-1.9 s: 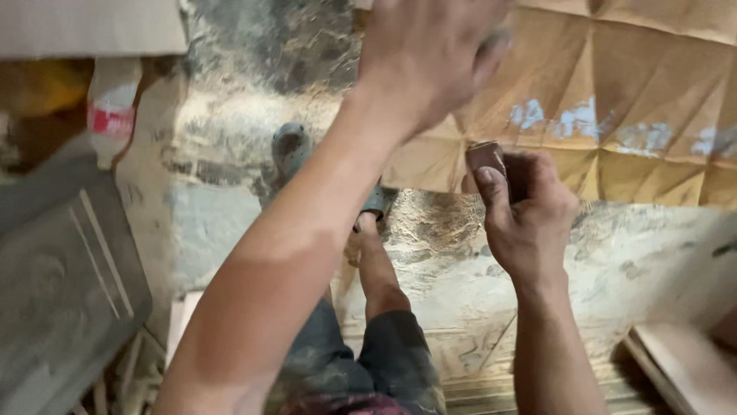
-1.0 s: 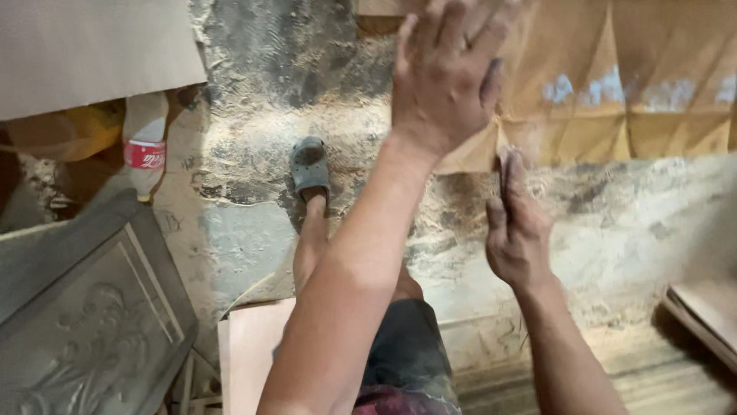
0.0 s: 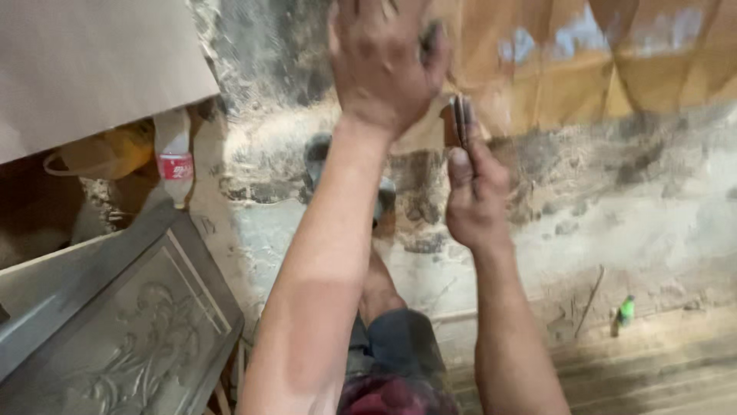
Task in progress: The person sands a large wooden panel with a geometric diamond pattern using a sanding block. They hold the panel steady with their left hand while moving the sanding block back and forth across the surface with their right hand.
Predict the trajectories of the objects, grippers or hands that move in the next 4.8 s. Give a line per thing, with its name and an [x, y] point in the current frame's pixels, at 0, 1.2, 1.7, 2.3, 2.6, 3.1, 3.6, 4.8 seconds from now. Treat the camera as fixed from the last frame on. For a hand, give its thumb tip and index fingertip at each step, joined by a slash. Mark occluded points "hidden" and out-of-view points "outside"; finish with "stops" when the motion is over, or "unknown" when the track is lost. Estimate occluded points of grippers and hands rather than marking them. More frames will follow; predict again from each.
folded sandpaper sanding block: [461, 121] [467, 157] [461, 124] [471, 112] [460, 117] [499, 135] [484, 123] [469, 154]
left hand: [435, 47]/outside [432, 32]/outside [427, 29]/outside [394, 32]/outside [398, 75]/[369, 38] [433, 132]/[377, 107] [426, 132]/[372, 117] [405, 138]/[372, 132]
right hand: [457, 171]/[462, 131] [470, 173]/[471, 129] [497, 157]/[470, 116] [515, 133]/[477, 105] [507, 132]/[470, 105] [516, 148]/[486, 113] [508, 141]/[479, 108] [468, 178]/[468, 166]

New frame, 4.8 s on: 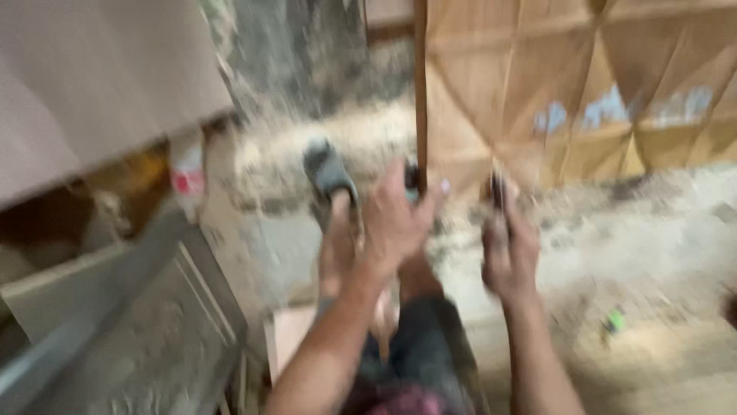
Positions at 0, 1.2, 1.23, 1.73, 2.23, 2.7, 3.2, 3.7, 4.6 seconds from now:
folded sandpaper sanding block: [497, 194] [489, 216] [487, 215] [492, 213] [490, 171] [432, 215] [437, 224] [421, 209] [432, 177]
left hand: [444, 183]/[412, 172] [445, 175]/[418, 152] [444, 179]/[415, 158] [454, 198]/[426, 157] [434, 186]/[413, 169] [505, 1]/outside outside unknown
right hand: [496, 217]/[496, 204] [488, 219]/[499, 185] [487, 218]/[498, 184] [490, 219]/[498, 187] [484, 205]/[493, 175] [429, 234]/[449, 206] [431, 222]/[454, 204] [415, 203]/[453, 189] [443, 172]/[450, 177]

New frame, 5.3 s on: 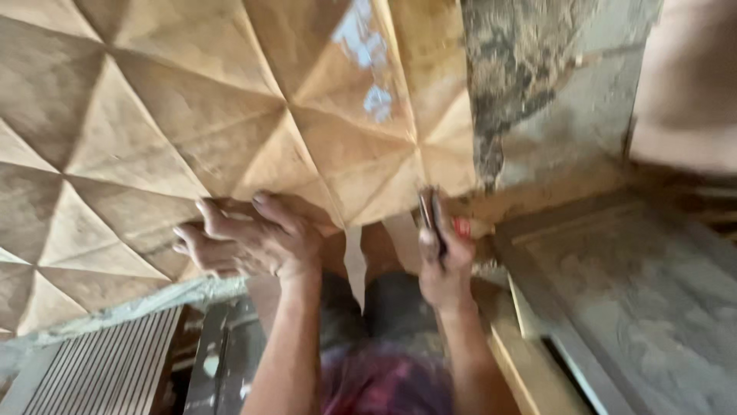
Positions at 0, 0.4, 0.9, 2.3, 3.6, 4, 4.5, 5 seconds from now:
folded sandpaper sanding block: [431, 219] [440, 187] [429, 201] [396, 188] [377, 201] [388, 183] [369, 192] [410, 142]
left hand: [246, 186]/[200, 192] [247, 183]/[199, 192] [253, 181]/[203, 193] [176, 95]/[115, 51] outside outside outside outside
right hand: [425, 219]/[437, 180] [433, 201]/[437, 178] [427, 206]/[437, 167] [383, 206]/[407, 171] [369, 203]/[369, 221] [381, 182]/[390, 182] [378, 178]/[392, 166] [404, 144]/[402, 143]

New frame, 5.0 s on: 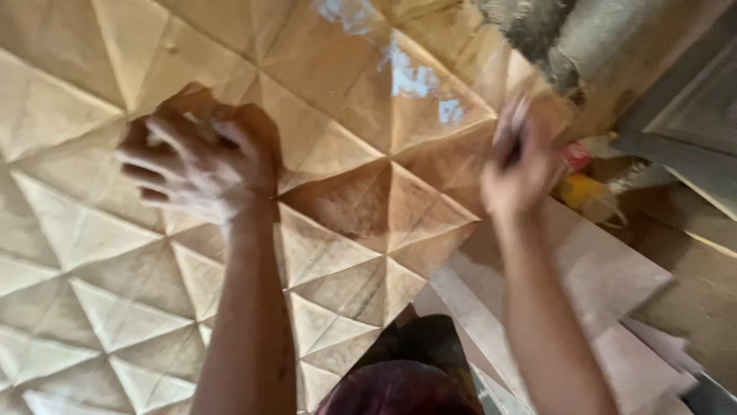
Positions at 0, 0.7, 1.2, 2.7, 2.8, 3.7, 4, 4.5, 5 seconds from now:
folded sandpaper sanding block: [510, 129] [500, 198] [509, 141] [484, 208] [479, 216] [483, 213] [489, 209] [503, 183] [478, 223]
left hand: [206, 111]/[169, 113] [209, 108]/[158, 110] [207, 110]/[159, 110] [207, 110]/[161, 117] [206, 104]/[156, 114] [212, 104]/[157, 124] [213, 96]/[165, 117] [209, 103]/[154, 116] [214, 95]/[164, 110]
right hand: [506, 134]/[503, 134] [498, 178]/[499, 178] [504, 140]/[504, 138] [504, 178]/[504, 196] [505, 178]/[492, 192] [514, 180]/[500, 193] [517, 176]/[509, 198] [528, 172]/[505, 185] [510, 189]/[499, 188]

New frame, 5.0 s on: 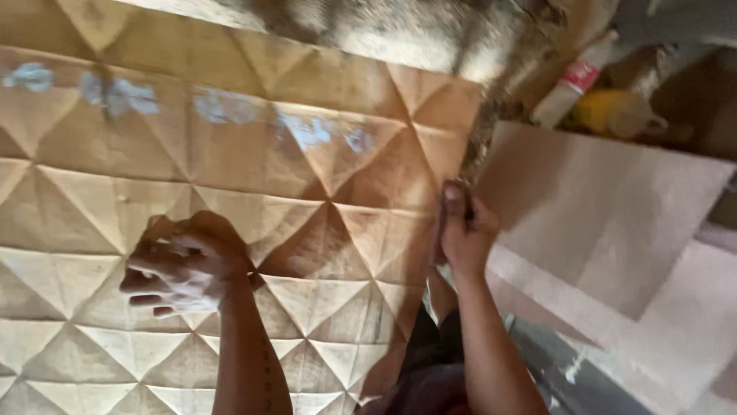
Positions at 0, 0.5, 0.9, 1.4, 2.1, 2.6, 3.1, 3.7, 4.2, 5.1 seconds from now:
folded sandpaper sanding block: [443, 221] [463, 166] [454, 193] [455, 205] [443, 188] [421, 184] [424, 197] [401, 162] [400, 173] [424, 139]
left hand: [170, 222]/[146, 245] [172, 227]/[141, 257] [168, 223]/[149, 251] [175, 225]/[151, 252] [165, 228]/[139, 251] [174, 232]/[145, 248] [167, 225]/[143, 246] [165, 224]/[141, 242] [163, 227]/[144, 249] [205, 217]/[168, 216]
right hand: [457, 179]/[453, 179] [470, 143]/[473, 165] [457, 156]/[465, 168] [442, 174]/[480, 173] [434, 160]/[470, 156] [403, 234]/[417, 184] [419, 230]/[413, 193] [361, 209]/[397, 157] [372, 222]/[398, 168] [385, 200]/[418, 150]

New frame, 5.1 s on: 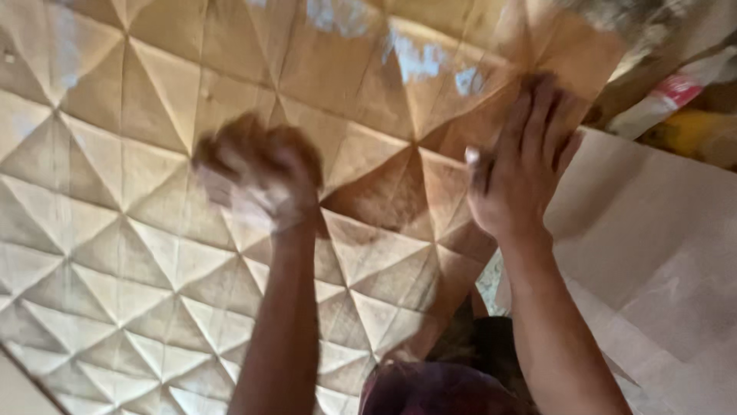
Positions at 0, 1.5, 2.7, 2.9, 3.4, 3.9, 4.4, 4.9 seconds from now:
folded sandpaper sanding block: [533, 95] [519, 100] [498, 156] [514, 91] [503, 138] [511, 163] [715, 85] outside
left hand: [278, 136]/[239, 128] [422, 180]/[426, 134] [416, 181]/[421, 137] [412, 191]/[416, 147] [409, 169]/[414, 128] [408, 163]/[413, 128] [566, 155]/[509, 128] [648, 0]/[567, 17]
right hand: [467, 159]/[519, 108] [481, 166]/[519, 109] [449, 205]/[491, 148] [446, 171]/[492, 113] [460, 176]/[497, 113] [487, 222]/[500, 168] outside/[686, 80] outside

